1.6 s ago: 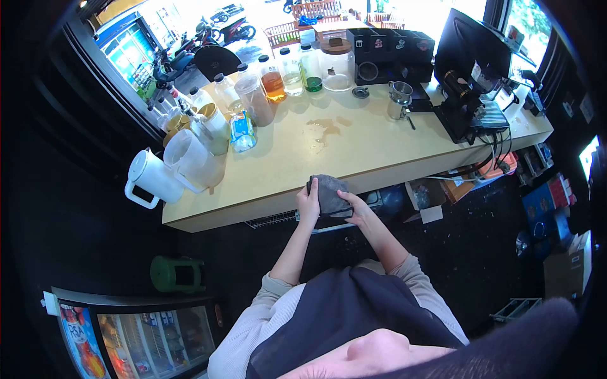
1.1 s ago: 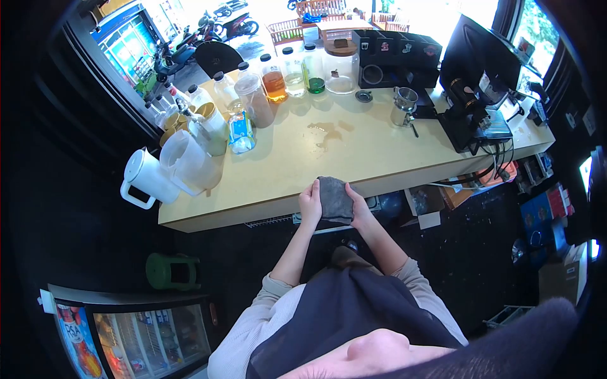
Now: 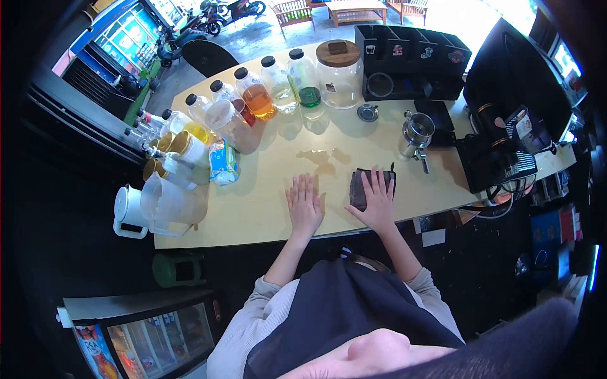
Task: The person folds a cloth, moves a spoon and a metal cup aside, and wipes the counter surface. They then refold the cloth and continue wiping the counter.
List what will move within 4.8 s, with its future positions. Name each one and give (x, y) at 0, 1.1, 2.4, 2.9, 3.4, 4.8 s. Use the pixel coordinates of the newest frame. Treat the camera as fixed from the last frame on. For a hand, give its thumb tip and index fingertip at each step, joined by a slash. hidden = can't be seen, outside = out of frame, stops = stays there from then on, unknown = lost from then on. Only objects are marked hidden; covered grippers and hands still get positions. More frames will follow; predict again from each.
dark grey cloth: (372, 189) (366, 192) (295, 219) (273, 214) (276, 203) (254, 216)
right hand: (349, 201)/(363, 172) (367, 176)/(362, 168) (283, 233)/(276, 216) (264, 217)/(259, 202) (287, 187)/(286, 185) (251, 233)/(240, 221)

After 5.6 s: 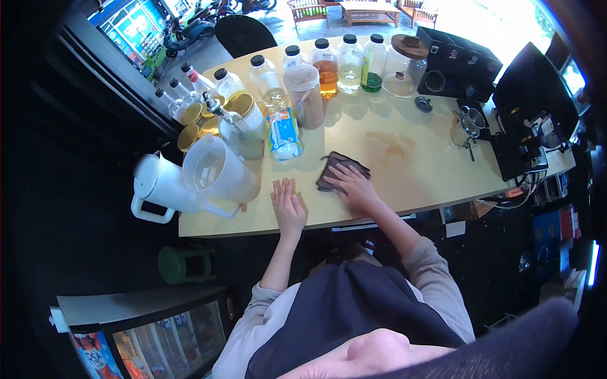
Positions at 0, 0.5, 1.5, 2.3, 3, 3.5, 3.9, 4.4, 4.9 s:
dark grey cloth: (343, 174) (361, 196) (435, 140) (428, 138) (428, 148) (423, 138) (422, 133) (437, 153) (425, 138)
right hand: (336, 192)/(325, 178) (355, 214)/(346, 202) (428, 149)/(429, 134) (427, 148)/(420, 141) (414, 151)/(412, 135) (412, 139)/(404, 127) (415, 134)/(404, 121) (424, 157)/(428, 138) (420, 147)/(410, 138)

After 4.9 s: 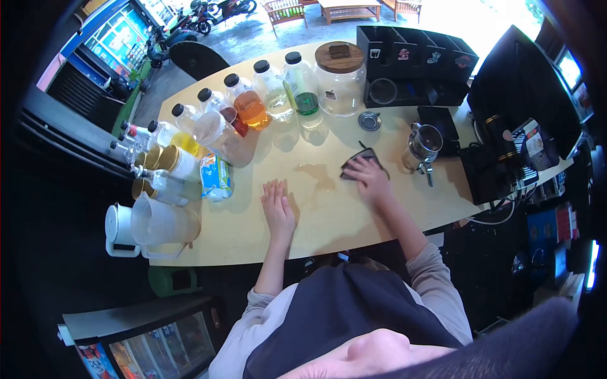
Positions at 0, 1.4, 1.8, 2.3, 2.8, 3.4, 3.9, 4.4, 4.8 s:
dark grey cloth: (363, 167) (337, 212) (348, 219) (343, 217) (338, 223) (306, 223) (286, 196) (312, 221) (293, 234)
right hand: (356, 179)/(343, 169) (322, 217)/(325, 198) (322, 221)/(340, 197) (320, 219)/(339, 195) (323, 223)/(330, 205) (293, 228)/(294, 208) (271, 199)/(274, 180) (289, 223)/(301, 200) (279, 247)/(286, 218)

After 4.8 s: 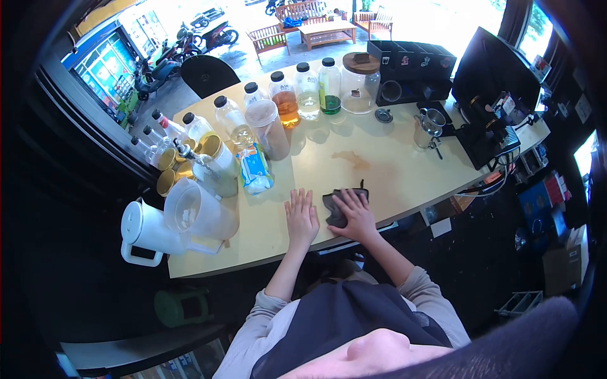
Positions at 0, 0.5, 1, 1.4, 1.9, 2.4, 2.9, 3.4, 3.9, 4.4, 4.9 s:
dark grey cloth: (345, 207) (336, 217) (344, 204) (345, 208) (355, 197) (350, 208) (324, 186) (303, 223) (276, 235) (386, 188) (356, 200)
right hand: (333, 223)/(337, 192) (328, 233)/(324, 212) (325, 219)/(338, 186) (345, 219)/(347, 205) (359, 189)/(354, 181) (334, 213)/(340, 188) (306, 202)/(307, 174) (303, 243)/(285, 231) (271, 253)/(258, 242) (377, 190)/(374, 174) (339, 206)/(345, 184)

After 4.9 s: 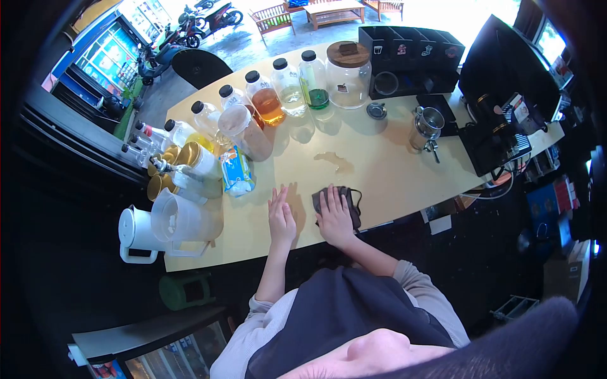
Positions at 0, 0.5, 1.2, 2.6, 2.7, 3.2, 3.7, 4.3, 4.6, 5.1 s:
dark grey cloth: (336, 208) (338, 194) (380, 175) (355, 162) (355, 174) (350, 171) (349, 152) (344, 149) (356, 146) (341, 152)
left hand: (285, 201)/(286, 185) (305, 189)/(302, 175) (333, 173)/(328, 158) unknown
right hand: (317, 213)/(324, 190) (331, 203)/(325, 184) (372, 187)/(363, 172) (348, 172)/(340, 159) (348, 187)/(338, 173) (339, 184)/(328, 172) (339, 157)/(334, 143) (337, 154)/(331, 141) (347, 154)/(340, 140) (338, 162)/(326, 157)

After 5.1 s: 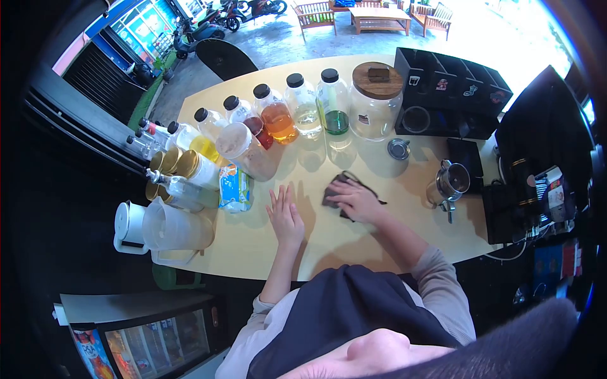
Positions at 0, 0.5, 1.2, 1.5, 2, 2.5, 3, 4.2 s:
dark grey cloth: (347, 193) (322, 158) (332, 168) (306, 160) (345, 162) (400, 181) (409, 179) (364, 255)
left hand: (293, 202)/(289, 184) (291, 196)/(287, 179) (286, 194)/(283, 178) (285, 194)/(281, 178) (295, 196)/(293, 178) (314, 210)/(315, 191) (299, 226)/(303, 208) (317, 225)/(321, 207)
right hand: (341, 203)/(329, 195) (311, 164)/(306, 151) (326, 174)/(316, 161) (296, 169)/(286, 158) (334, 167)/(329, 152) (390, 177)/(393, 161) (397, 169)/(409, 155) (349, 258)/(352, 240)

